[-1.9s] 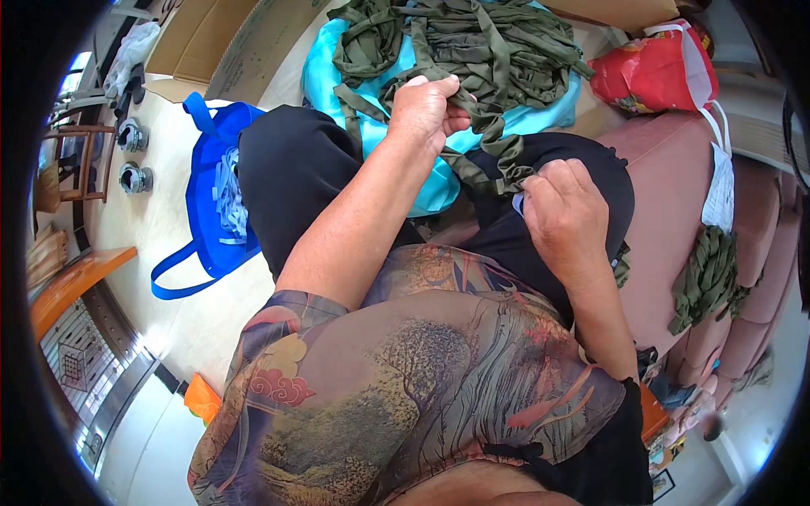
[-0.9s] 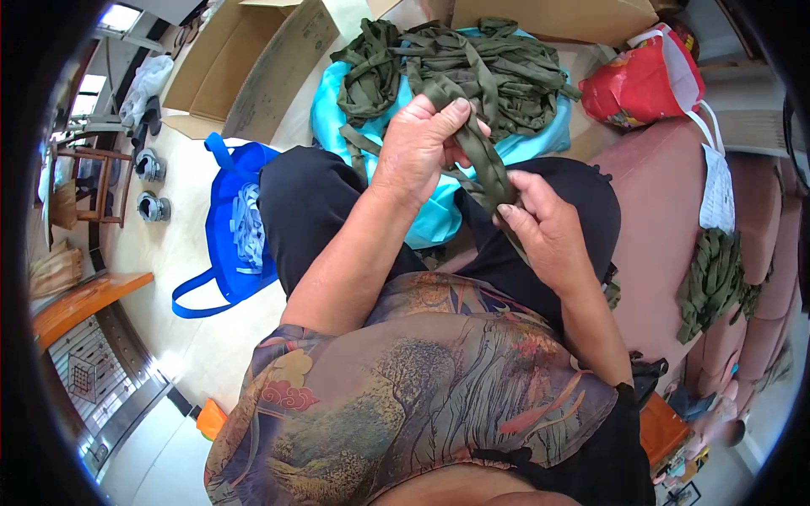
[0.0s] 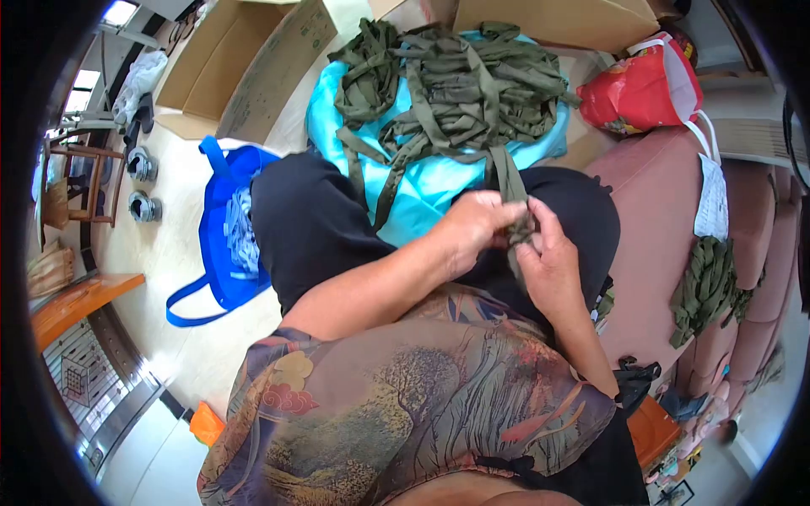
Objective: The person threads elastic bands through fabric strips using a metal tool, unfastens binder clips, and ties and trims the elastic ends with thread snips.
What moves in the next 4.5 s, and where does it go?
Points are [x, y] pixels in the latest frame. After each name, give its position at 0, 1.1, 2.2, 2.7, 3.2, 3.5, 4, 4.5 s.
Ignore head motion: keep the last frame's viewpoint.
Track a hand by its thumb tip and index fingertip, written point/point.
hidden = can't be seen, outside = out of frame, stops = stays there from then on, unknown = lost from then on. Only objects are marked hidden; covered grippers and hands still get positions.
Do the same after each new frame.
long olive-green fabric strip: [514, 202] [735, 252] [596, 231] [678, 277] [661, 256] [649, 252] [641, 253] [649, 246]
left hand: [522, 204]/[526, 217] [746, 168]/[758, 153] [568, 173]/[541, 119] [682, 187]/[672, 196] [655, 175]/[635, 187] [651, 214]/[638, 230] [646, 200]/[629, 217] [658, 217]/[650, 218]
right hand: [526, 247]/[530, 207] [727, 334]/[722, 318] [619, 286]/[610, 262] [674, 336]/[670, 312] [655, 318]/[653, 295] [635, 306]/[639, 281] [634, 302]/[638, 266] [637, 286]/[642, 268]

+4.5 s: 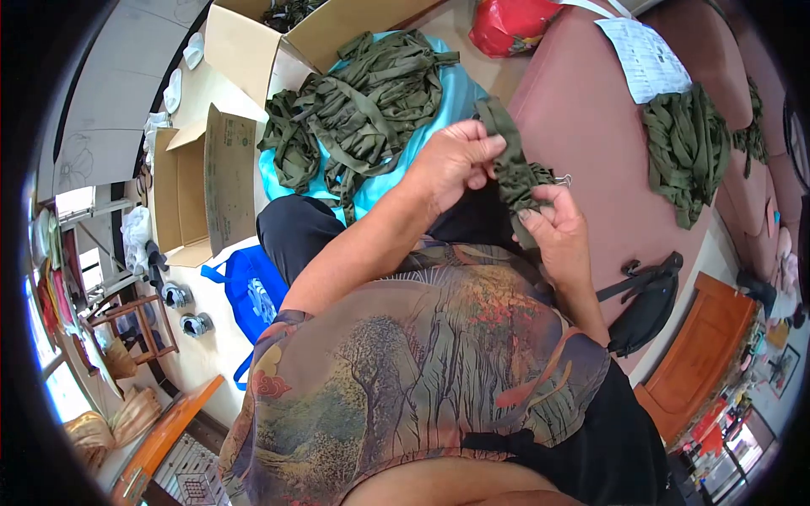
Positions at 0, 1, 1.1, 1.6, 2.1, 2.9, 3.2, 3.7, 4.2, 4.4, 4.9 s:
long olive-green fabric strip: [513, 171] [502, 154] [502, 149] [490, 154] [476, 140] [517, 186] [532, 203] [620, 179] [667, 189] [573, 202] [576, 210]
gathered olive-green fabric scrunchie: [540, 178] [540, 178] [540, 178] [540, 178] [540, 178] [540, 178] [568, 158] [622, 119] [677, 78] [601, 123] [573, 155]
black binder clip: [561, 181] [561, 181] [561, 181] [561, 181] [561, 181] [561, 181] [561, 181] [624, 125] [681, 69] [561, 130] [553, 136]
left hand: [502, 139]/[489, 148] [455, 96]/[446, 108] [466, 100]/[458, 112] [437, 86]/[428, 99] [433, 92]/[427, 104] [502, 157]/[511, 182] [535, 194]/[535, 205] [583, 173]/[573, 148] [646, 114]/[673, 99] [562, 149]/[552, 144] [565, 130]/[580, 154]
right hand: [524, 213]/[529, 191] [541, 243]/[545, 223] [541, 212]/[548, 187] [539, 244]/[545, 220] [514, 213]/[516, 187] [538, 238]/[531, 209] [542, 259]/[542, 222] [641, 217]/[637, 189] [654, 247]/[664, 212] [583, 234]/[583, 216] [582, 254]/[583, 237]

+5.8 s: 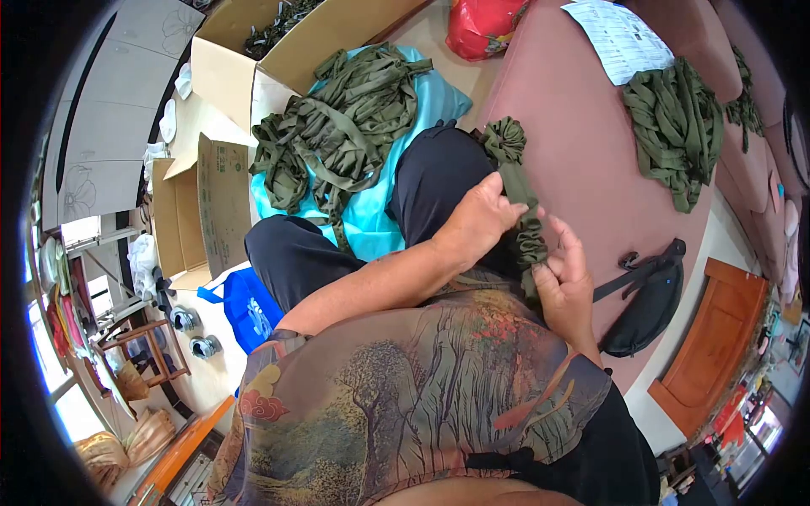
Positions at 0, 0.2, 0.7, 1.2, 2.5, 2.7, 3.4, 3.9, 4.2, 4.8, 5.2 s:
long olive-green fabric strip: [528, 225] [532, 236] [538, 242] [540, 262] [587, 179] [549, 218] [557, 226] [562, 253] [551, 257] [547, 245] [548, 246]
gathered olive-green fabric scrunchie: [504, 139] [504, 139] [504, 139] [504, 139] [627, 104] [523, 138] [528, 161] stops
black binder clip: [478, 135] [478, 135] [478, 135] [478, 135] [609, 124] [550, 141] [544, 148] [558, 173] [551, 183] [545, 179] [544, 179]
white elastic band: hidden [505, 178] [513, 177] [518, 197] [603, 119] [545, 159] [538, 167] [546, 183] [539, 186] [534, 179] [534, 179]
left hand: [525, 207]/[528, 189] [528, 242]/[542, 221] [523, 187]/[527, 197] [524, 235]/[518, 237] [593, 140]/[603, 141] [547, 162]/[555, 179] [560, 187]/[558, 183] [558, 236]/[548, 229] [545, 251]/[538, 241] [550, 244]/[535, 235] [549, 248]/[538, 243]
right hand: [537, 270]/[552, 222] [535, 268]/[537, 224] [544, 279]/[546, 248] [550, 296]/[548, 260] [585, 224]/[597, 189] [547, 253]/[550, 222] [564, 264]/[565, 232] [568, 288]/[568, 257] [557, 286]/[559, 257] [549, 274]/[554, 250] [549, 276]/[554, 249]

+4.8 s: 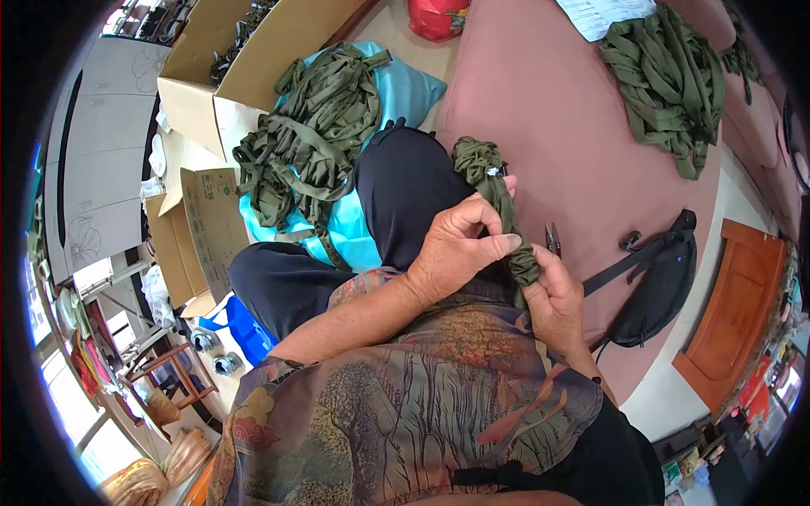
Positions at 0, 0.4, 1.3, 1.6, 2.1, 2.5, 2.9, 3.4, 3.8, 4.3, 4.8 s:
long olive-green fabric strip: [516, 247] [518, 247] [506, 230] [511, 234] [503, 216] [471, 189] [461, 195] [432, 225] [362, 216] [367, 210] [363, 257]
gathered olive-green fabric scrunchie: [476, 158] [476, 158] [476, 158] [476, 158] [476, 158] [426, 129] [412, 153] [372, 188] [334, 185] [335, 164] [321, 229]
black binder clip: [504, 170] [503, 170] [500, 170] [502, 169] [483, 160] [462, 152] [430, 189] [385, 244] [348, 232] [351, 236] [354, 240]
thin metal threading rod: hidden hidden hidden hidden [475, 167] [384, 124] [377, 130] [291, 153] [273, 162] [279, 151] [298, 163]
white elastic band: [492, 171] [493, 170] [482, 170] [487, 176] [486, 179] [420, 145] [420, 169] [360, 188] [321, 202] [329, 210] [376, 234]
left hand: [516, 247]/[496, 239] [517, 251]/[501, 247] [486, 194]/[483, 201] [493, 210]/[485, 219] [477, 173]/[479, 164] [371, 107]/[379, 118] [332, 95]/[348, 104] [230, 130]/[241, 133] [226, 135]/[240, 136] [236, 119]/[251, 123] [248, 108]/[262, 114]
right hand: [525, 277]/[529, 250] [525, 279]/[529, 248] [525, 269]/[523, 234] [534, 270]/[529, 237] [521, 247]/[519, 216] [506, 246]/[513, 226] [488, 227]/[508, 169] [458, 262]/[473, 244] [365, 241]/[369, 205] [358, 227]/[367, 197] [361, 243]/[361, 203]

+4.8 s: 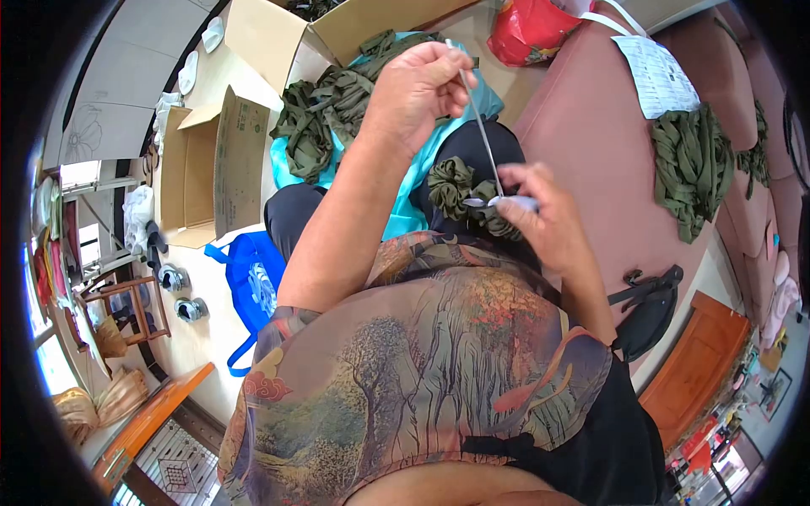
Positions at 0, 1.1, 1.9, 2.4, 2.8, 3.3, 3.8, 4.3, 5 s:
long olive-green fabric strip: [494, 218] [475, 185] [450, 225] [426, 245] [437, 259] [432, 261] [464, 257] [461, 259] [462, 250]
gathered olive-green fabric scrunchie: [451, 183] [493, 144] [497, 203] [525, 208] [544, 212] [566, 217] hidden hidden hidden
black binder clip: [477, 202] [469, 182] hidden hidden hidden [548, 197] [531, 204] [533, 203] [546, 185]
thin metal threading rod: [478, 120] [559, 209] [506, 219] [503, 255] [507, 262] [497, 251] [518, 259] [521, 263] [525, 252]
white elastic band: [514, 202] [470, 155] [472, 210] [475, 213] [473, 211] [468, 226] [493, 230] [490, 233] [487, 214]
left hand: [458, 53]/[464, 65] [499, 202]/[472, 173] [434, 224]/[459, 206] [449, 240]/[465, 216] [476, 247]/[476, 224] [446, 246]/[449, 243] [485, 251]/[487, 241] [487, 253]/[495, 243] [486, 233]/[492, 226]
right hand: [501, 205]/[505, 175] [538, 194]/[524, 183] [519, 197]/[509, 165] [482, 225]/[481, 221] [480, 222]/[490, 220] [559, 202]/[567, 199] [528, 239]/[529, 221] [516, 243]/[515, 236] [512, 219]/[515, 218]

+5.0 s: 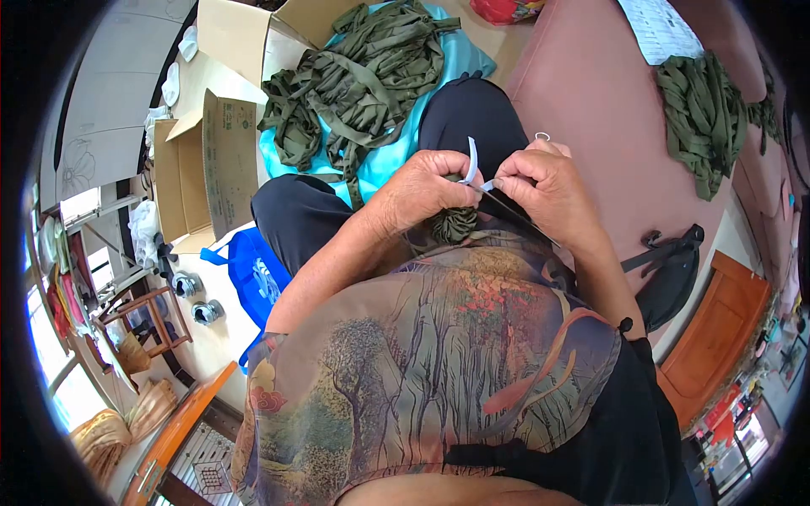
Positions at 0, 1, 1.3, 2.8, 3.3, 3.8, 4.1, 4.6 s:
long olive-green fabric strip: [452, 223] [457, 220] [457, 219] [507, 200] [510, 217] [491, 211] [484, 213] [480, 214]
gathered olive-green fabric scrunchie: hidden [546, 191] [548, 188] [575, 173] [576, 185] [559, 170] [556, 169] [551, 169]
black binder clip: [540, 139] [538, 144] [535, 149] [569, 141] [572, 149] [553, 133] [548, 132] [544, 130]
thin metal threading rod: [524, 219] [516, 168] [491, 124] [557, 131] [559, 139] [543, 128] [545, 135] [549, 139]
white elastic band: [476, 178] [487, 178] [486, 177] [534, 149] [525, 161] [515, 166] [513, 170] [513, 173]
black thread snips: [586, 243] [586, 243] [586, 243] [580, 218] [551, 216] [538, 206] [533, 208] [530, 205]
left hand: [477, 200]/[484, 192] [488, 190]/[487, 188] [487, 185]/[485, 183] [540, 161]/[537, 159] [532, 184]/[538, 176] [521, 191]/[530, 173] [517, 198]/[529, 177] [516, 202]/[532, 181]
right hand: [505, 182]/[509, 180] [557, 172]/[559, 170] [519, 99]/[503, 85] [566, 254]/[565, 234] [547, 250]/[542, 227] [546, 236]/[536, 216] [540, 234]/[531, 214] [535, 224]/[526, 208]

